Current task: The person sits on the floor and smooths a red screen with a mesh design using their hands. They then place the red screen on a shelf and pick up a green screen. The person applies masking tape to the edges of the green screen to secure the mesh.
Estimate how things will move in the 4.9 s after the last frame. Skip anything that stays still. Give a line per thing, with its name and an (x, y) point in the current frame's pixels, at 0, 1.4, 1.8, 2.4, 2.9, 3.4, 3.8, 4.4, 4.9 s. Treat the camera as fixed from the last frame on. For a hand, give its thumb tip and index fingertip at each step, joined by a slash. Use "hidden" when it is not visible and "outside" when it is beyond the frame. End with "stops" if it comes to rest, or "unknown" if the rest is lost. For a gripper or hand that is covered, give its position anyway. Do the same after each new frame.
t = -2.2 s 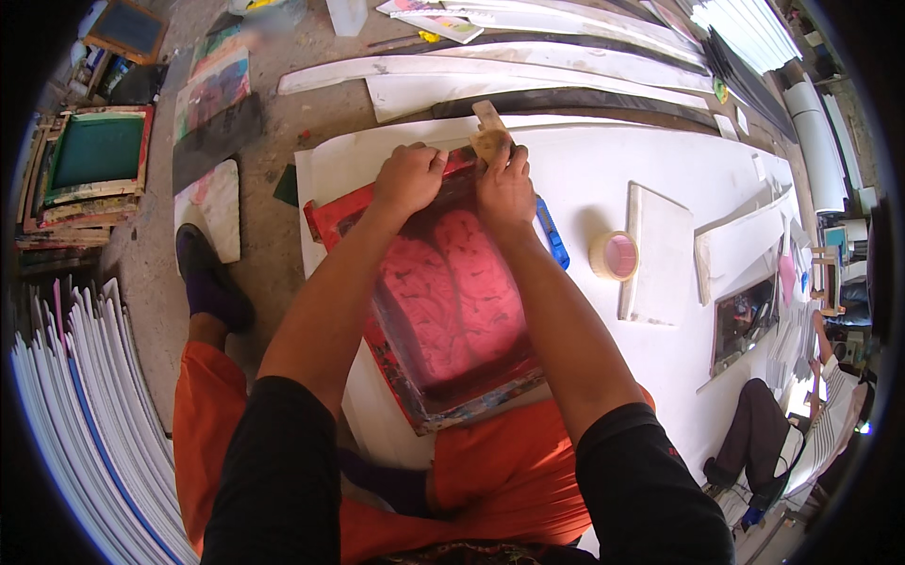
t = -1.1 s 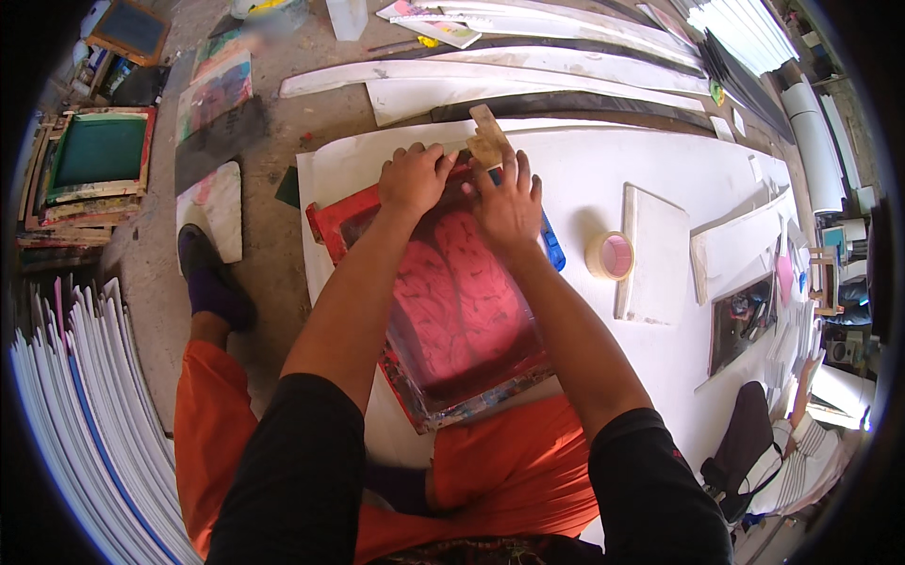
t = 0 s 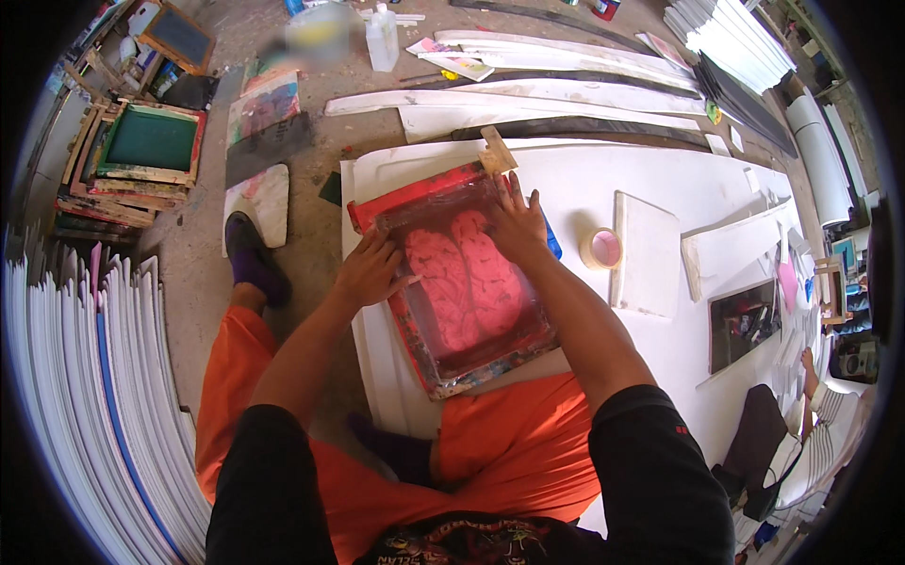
red printing screen: (458, 280) (459, 289) (454, 285) (456, 291) (453, 268) (457, 277) (457, 277) (469, 265) (461, 257)
roll of tan tape: (601, 249) (601, 249) (601, 249) (601, 249) (605, 243) (528, 224) (490, 243) (588, 262) (610, 246)
left hand: (413, 278)/(395, 256) (363, 256)/(375, 258) (359, 259)/(373, 258) (399, 274)/(378, 256) (398, 235)/(375, 221) (468, 215)/(460, 197) (451, 228)/(452, 202) (414, 318)/(387, 307) (456, 338)/(434, 344)
right hand: (485, 228)/(490, 193) (409, 298)/(388, 272) (412, 333)/(382, 306) (416, 242)/(397, 211) (591, 254)/(605, 241) (537, 252)/(543, 236) (499, 275)/(505, 255) (568, 271)/(577, 256) (559, 245)/(554, 217)

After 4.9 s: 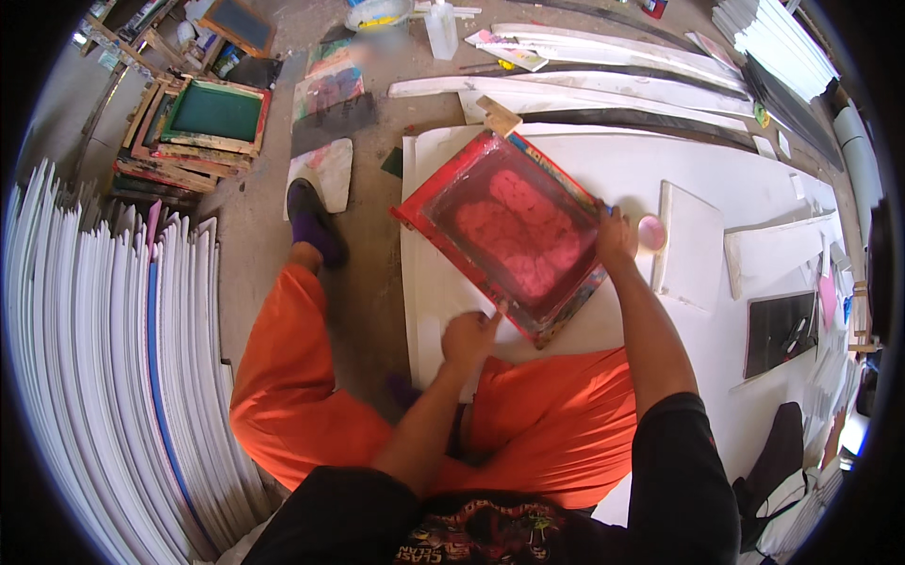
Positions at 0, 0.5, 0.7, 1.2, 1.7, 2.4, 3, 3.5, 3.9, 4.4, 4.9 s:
red printing screen: (509, 234) (511, 230) (515, 222) (516, 216) (523, 217) (504, 169) (411, 148) (309, 190) (281, 201) (257, 191) (219, 224)
left hand: (499, 308)/(477, 315) (455, 279)/(460, 247) (476, 285)/(469, 256) (456, 289)/(449, 254) (433, 200)/(411, 194) (375, 170)/(385, 166) (238, 177)/(261, 177) (197, 224)/(220, 230) (199, 238)/(217, 244) (198, 224)/(203, 238) (129, 272)/(148, 271)
right hand: (602, 228)/(598, 202) (599, 238)/(623, 225) (593, 229)/(615, 209) (511, 296)/(517, 274) (595, 241)/(623, 242) (612, 201)/(636, 185) (566, 144)/(595, 109) (446, 126)/(484, 93) (370, 151)/(395, 148) (329, 145)/(354, 140) (302, 179)/(332, 114)

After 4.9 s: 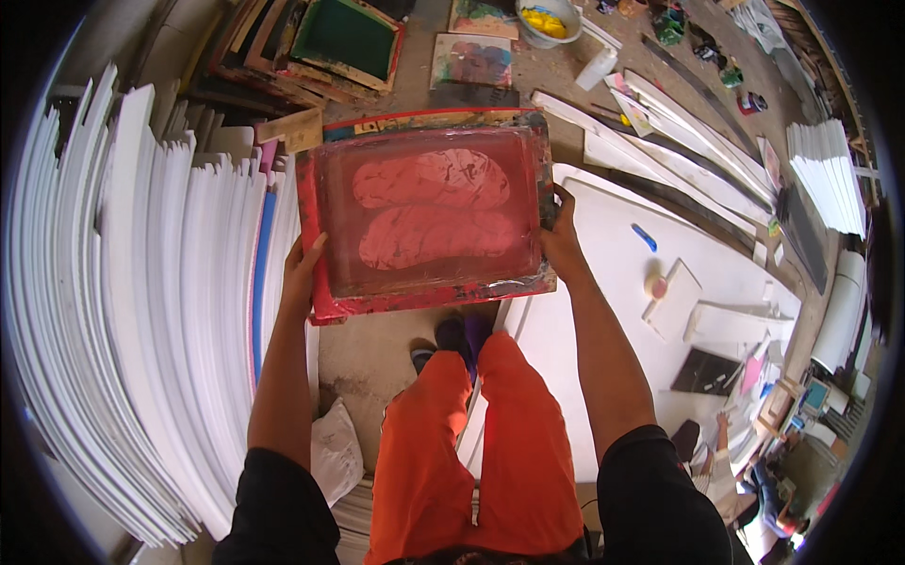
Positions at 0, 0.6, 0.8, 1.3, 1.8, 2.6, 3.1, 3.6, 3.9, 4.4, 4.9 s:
red printing screen: (428, 212) (359, 168) (334, 170) (284, 184) (287, 177) (316, 39) outside outside outside outside outside
left hand: (319, 236)/(319, 225) (221, 240)/(232, 225) (200, 239)/(218, 226) (162, 253)/(191, 241) (141, 235)/(175, 220) (126, 110)/(166, 104) outside outside outside outside outside
right hand: (529, 228)/(553, 182) (364, 311)/(390, 267) (255, 358)/(264, 311) (278, 362)/(260, 325) (231, 370)/(215, 339) (480, 189)/(491, 132) (490, 52)/(498, 8) outside outside outside outside

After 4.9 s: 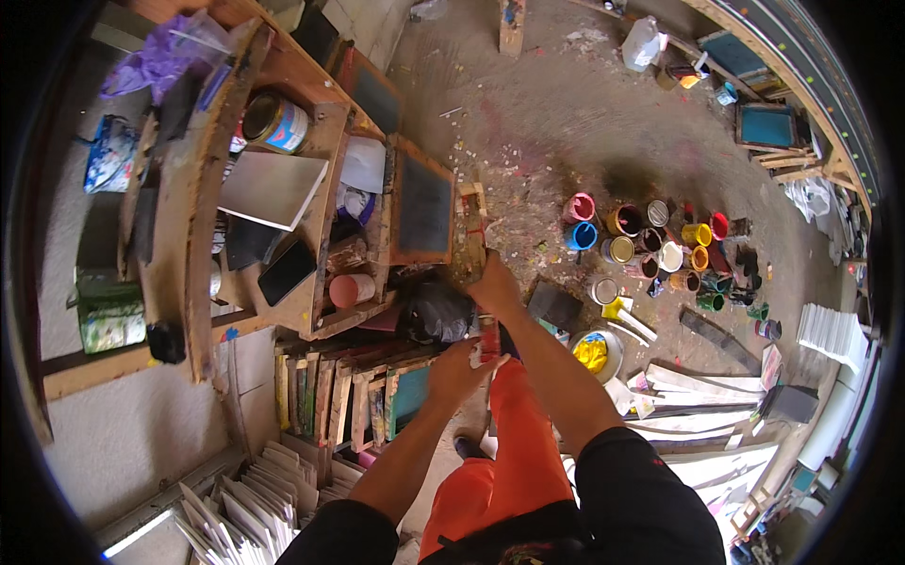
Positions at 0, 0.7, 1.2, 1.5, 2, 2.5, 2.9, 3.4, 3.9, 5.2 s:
red printing screen: (482, 275) (484, 203) (443, 187) (440, 197) (436, 194) (434, 194) (444, 256) stops
green printing screen: (410, 395) (410, 395) (410, 395) (410, 395) (410, 395) (410, 395) (410, 395) (410, 395) (439, 389) (456, 431)
left hand: (499, 364)/(475, 338) (453, 265)/(434, 259) (427, 243)/(418, 244) (426, 247)/(416, 250) (423, 249)/(412, 245) (428, 262)/(417, 237) (431, 351)/(406, 329) (418, 412)/(392, 400) (444, 427)/(430, 417) (405, 416)/(396, 412)
right hand: (468, 286)/(489, 256) (460, 227)/(454, 221) (424, 233)/(439, 202) (422, 239)/(435, 209) (420, 237)/(428, 205) (423, 243)/(425, 215) (416, 321)/(417, 298) (399, 376)/(394, 353) (441, 378)/(453, 357) (449, 434)/(468, 413)

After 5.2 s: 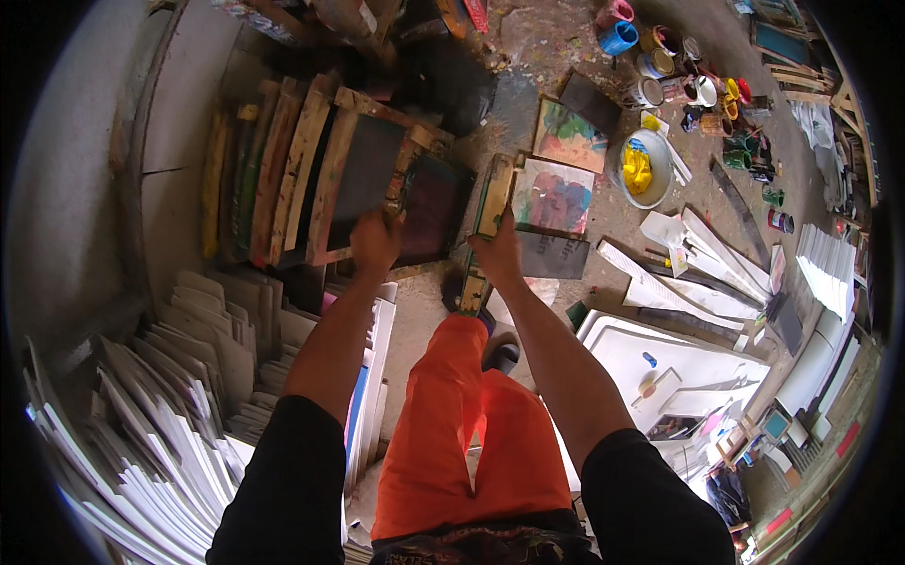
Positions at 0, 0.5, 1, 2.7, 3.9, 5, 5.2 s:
green printing screen: (485, 233) (487, 230) (560, 317) (566, 467) (592, 379) (597, 371) (597, 371)
dark maroon printing screen: (424, 205) (408, 184) (411, 192) stops
left hand: (401, 217)/(385, 214) (386, 207)/(361, 199) (529, 298)/(489, 297) (536, 450)/(527, 427) (568, 368)/(561, 351) (559, 376)/(552, 365) (560, 377)/(553, 365)
right hand: (474, 236)/(505, 201) (476, 240)/(511, 197) (483, 344)/(522, 308) (611, 466)/(612, 463) (623, 381)/(630, 376) (614, 400)/(623, 387) (604, 399)/(614, 386)

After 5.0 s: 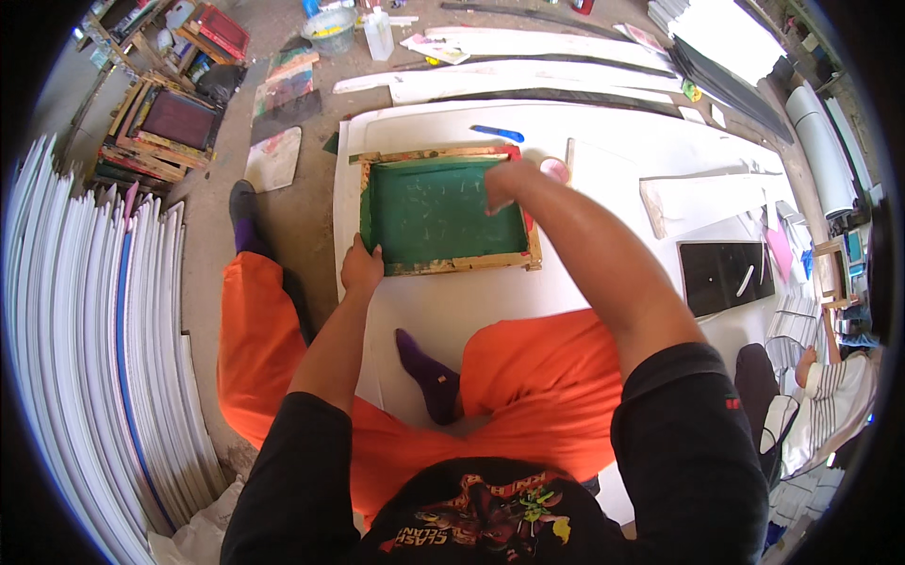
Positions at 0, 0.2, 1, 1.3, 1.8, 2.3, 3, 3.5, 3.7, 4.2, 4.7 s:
roll of tan tape: (553, 172) (553, 172) (558, 171) (508, 130) (404, 119) (390, 132) (406, 170) (419, 181) (425, 185) (439, 185) (442, 189)
left hand: (379, 247)/(356, 232) (379, 246)/(355, 230) (449, 197)/(437, 187) (459, 150)/(453, 143) (407, 139)/(404, 100) (403, 145)/(395, 118) (400, 158)/(399, 160) (407, 179)/(407, 175) (410, 185)/(408, 183) (419, 183)/(415, 181) (424, 182)/(422, 183)
right hand: (489, 214)/(496, 193) (472, 227)/(482, 207) (545, 194)/(551, 184) (508, 164)/(512, 145) (422, 169)/(431, 150) (413, 179)/(416, 159) (421, 206)/(425, 187) (428, 216)/(430, 201) (432, 219)/(434, 207) (442, 218)/(445, 208) (447, 220)/(450, 210)

